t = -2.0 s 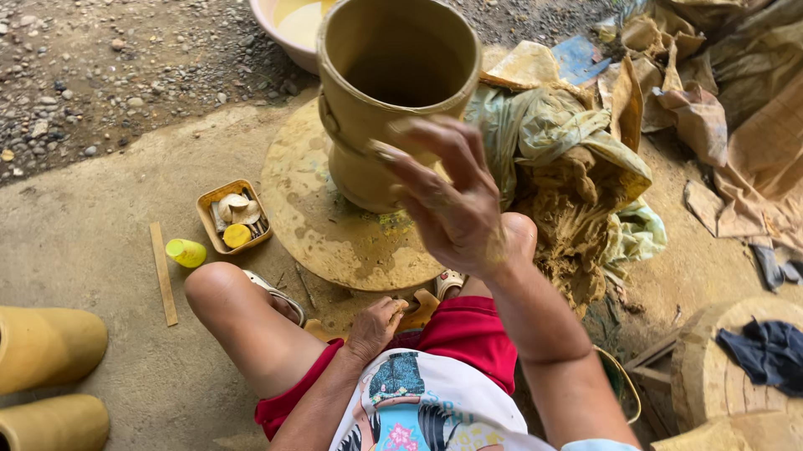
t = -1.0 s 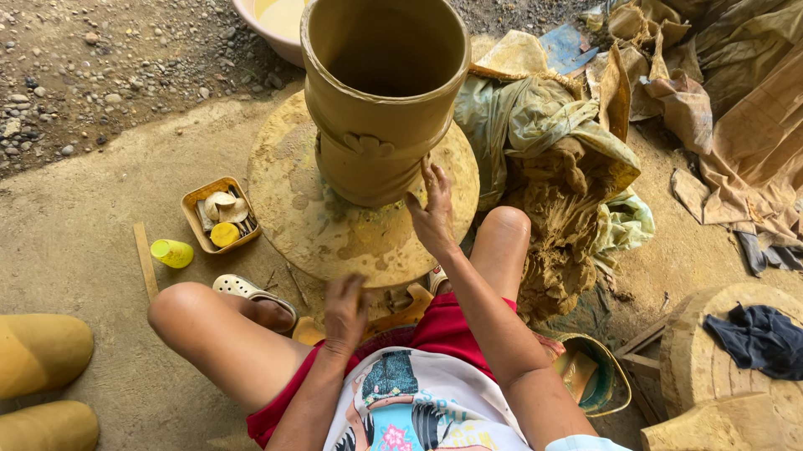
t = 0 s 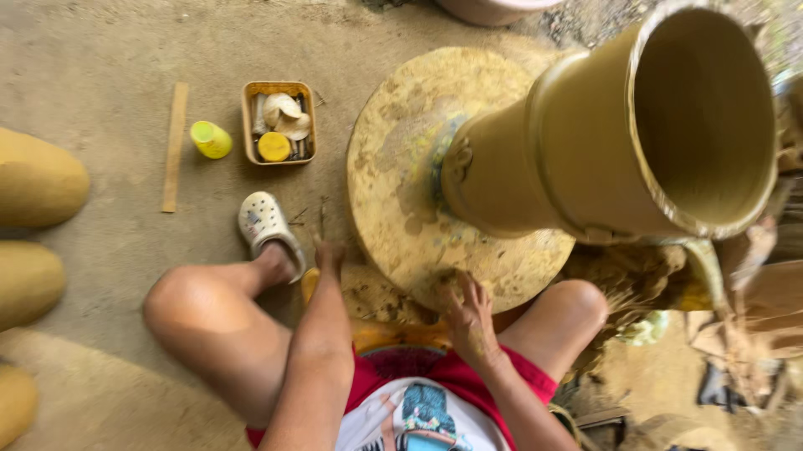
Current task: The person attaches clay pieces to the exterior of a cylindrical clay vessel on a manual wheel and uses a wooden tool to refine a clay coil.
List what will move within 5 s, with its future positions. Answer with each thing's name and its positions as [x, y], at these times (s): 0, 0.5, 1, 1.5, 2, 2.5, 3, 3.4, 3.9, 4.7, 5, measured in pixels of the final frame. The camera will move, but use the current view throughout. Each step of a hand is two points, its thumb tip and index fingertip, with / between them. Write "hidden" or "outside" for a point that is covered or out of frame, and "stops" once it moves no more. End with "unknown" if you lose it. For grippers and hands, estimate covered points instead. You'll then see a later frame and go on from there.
thin wooden carving tool: [321, 225] [321, 225] [330, 225] [448, 296] [521, 379] [537, 406] [483, 364] [505, 400] [548, 390] [553, 416] [550, 413]
left hand: [342, 235]/[318, 226] [357, 263]/[338, 250] [327, 215]/[315, 215] [441, 321]/[440, 314] [503, 428]/[504, 415] outside/[522, 432] [513, 424]/[514, 393] [509, 402]/[508, 390] [524, 406]/[512, 395] [511, 410]/[520, 401] [512, 411]/[522, 405]
right hand: [450, 314]/[444, 284] [459, 306]/[439, 278] [463, 309]/[445, 277] [512, 300]/[505, 289] [630, 426]/[620, 416] outside [525, 421]/[521, 393] [561, 440]/[548, 407] [553, 422]/[552, 414] outside outside/[566, 440]

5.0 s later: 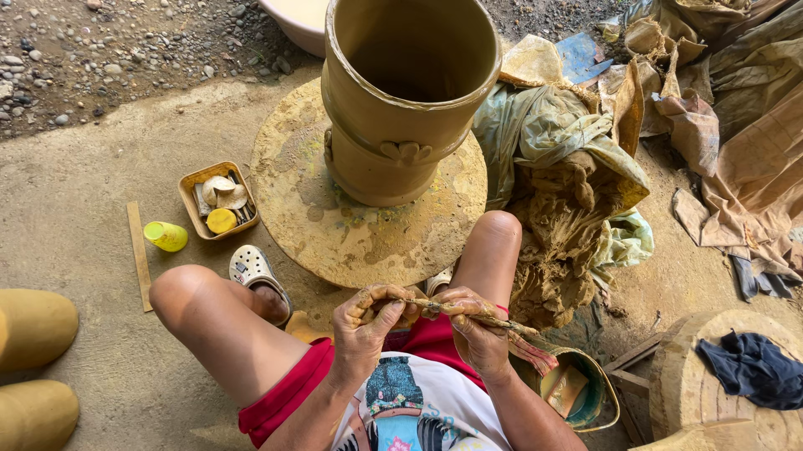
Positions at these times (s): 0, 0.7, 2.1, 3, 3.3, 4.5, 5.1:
thin wooden carving tool: [467, 314] [499, 304] [479, 203] [464, 201] [440, 268] [467, 223] [477, 202]
left hand: [397, 302]/[404, 295] [374, 301]/[391, 298] [356, 300]/[333, 260] [363, 303]/[342, 264] [376, 285]/[354, 249] [316, 267]/[311, 236] [333, 279]/[329, 252]
right hand: [456, 321]/[447, 311] [465, 303]/[462, 295] [451, 188]/[456, 183] [433, 184]/[435, 180] [405, 258]/[407, 255] [450, 203]/[450, 189] [461, 184]/[463, 171]

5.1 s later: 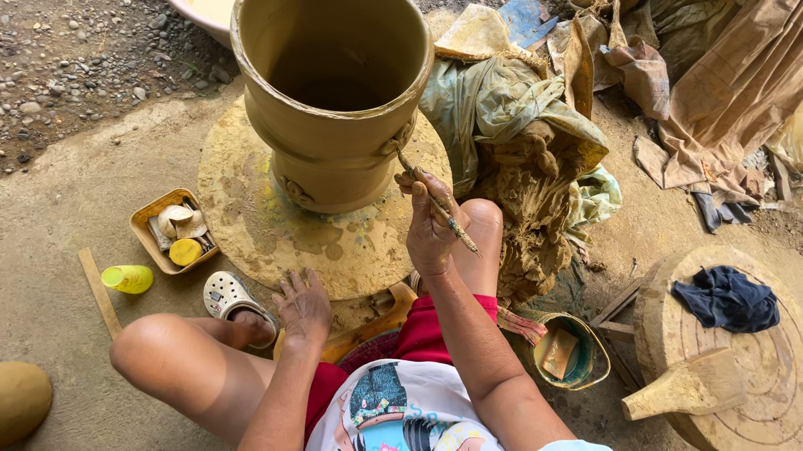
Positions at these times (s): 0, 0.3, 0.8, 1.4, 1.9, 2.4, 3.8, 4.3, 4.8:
thin wooden carving tool: [437, 202] [436, 196] [422, 272] [430, 319] [469, 306] [436, 295] [418, 208] [415, 226] [408, 218]
left hand: [312, 295]/[304, 268] [331, 301]/[323, 274] [356, 283]/[358, 285] [361, 317]/[364, 317] [371, 319]/[341, 290] [376, 298]/[365, 273] [332, 293]/[286, 259] [342, 293]/[295, 263] [352, 294]/[304, 266]
right hand: [417, 186]/[418, 172] [418, 181]/[419, 169] [401, 279]/[396, 277] [402, 323]/[392, 318] [434, 315]/[431, 303] [406, 310]/[403, 303] [374, 188]/[373, 178] [384, 197]/[372, 194] [389, 193]/[365, 185]

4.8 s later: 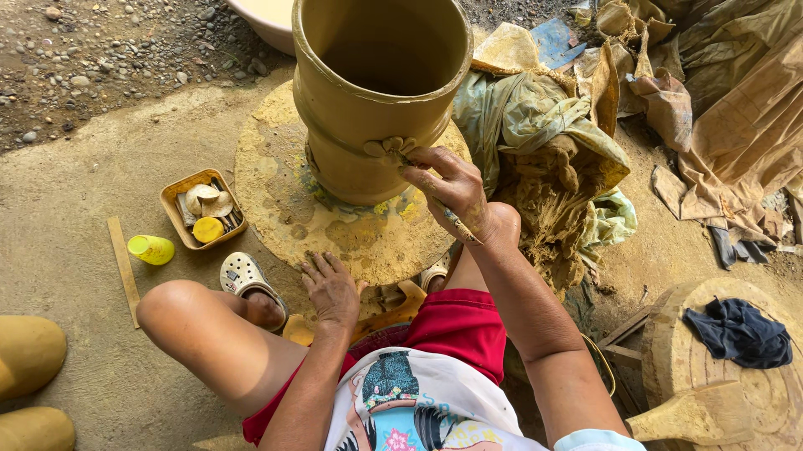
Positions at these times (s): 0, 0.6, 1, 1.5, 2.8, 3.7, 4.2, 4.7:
thin wooden carving tool: [442, 207] [426, 267] [458, 228] [450, 213] [417, 280] hidden hidden hidden
left hand: [368, 285]/[324, 253] [369, 264]/[371, 253] [366, 283]/[340, 249] [376, 294]/[360, 259] [352, 282]/[351, 274] [219, 258]/[225, 259] [261, 271]/[265, 269] [309, 299]/[293, 299]
right hand: [425, 182]/[405, 170] [395, 263]/[388, 257] [425, 203]/[431, 202] [423, 185]/[430, 181] [392, 287]/[394, 278] [348, 312]/[336, 308] [361, 306]/[361, 304] [356, 316]/[345, 306]

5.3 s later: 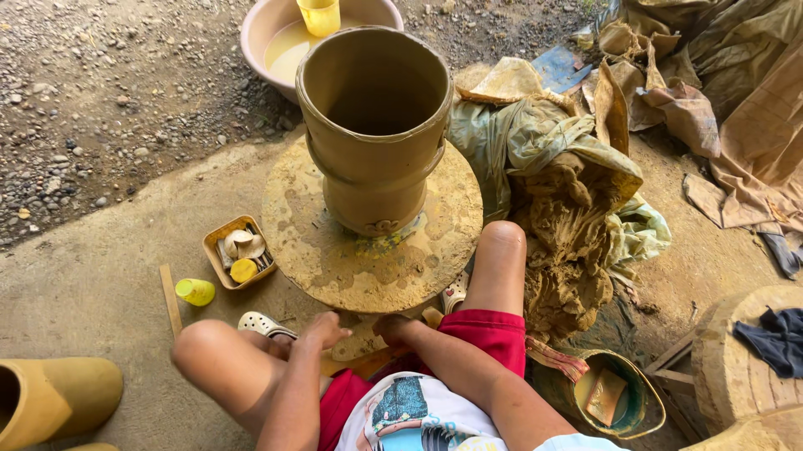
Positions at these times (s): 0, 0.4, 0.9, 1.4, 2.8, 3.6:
left hand: [351, 333]/[335, 327] [357, 330]/[339, 325] [334, 307]/[322, 316] [304, 283]/[308, 290] [300, 287]/[281, 282] [310, 290]/[287, 283]
right hand: [383, 342]/[365, 335] [378, 352]/[370, 334] [376, 358]/[362, 355] [384, 290]/[376, 291] [432, 208]/[431, 207] [376, 221]/[422, 187]

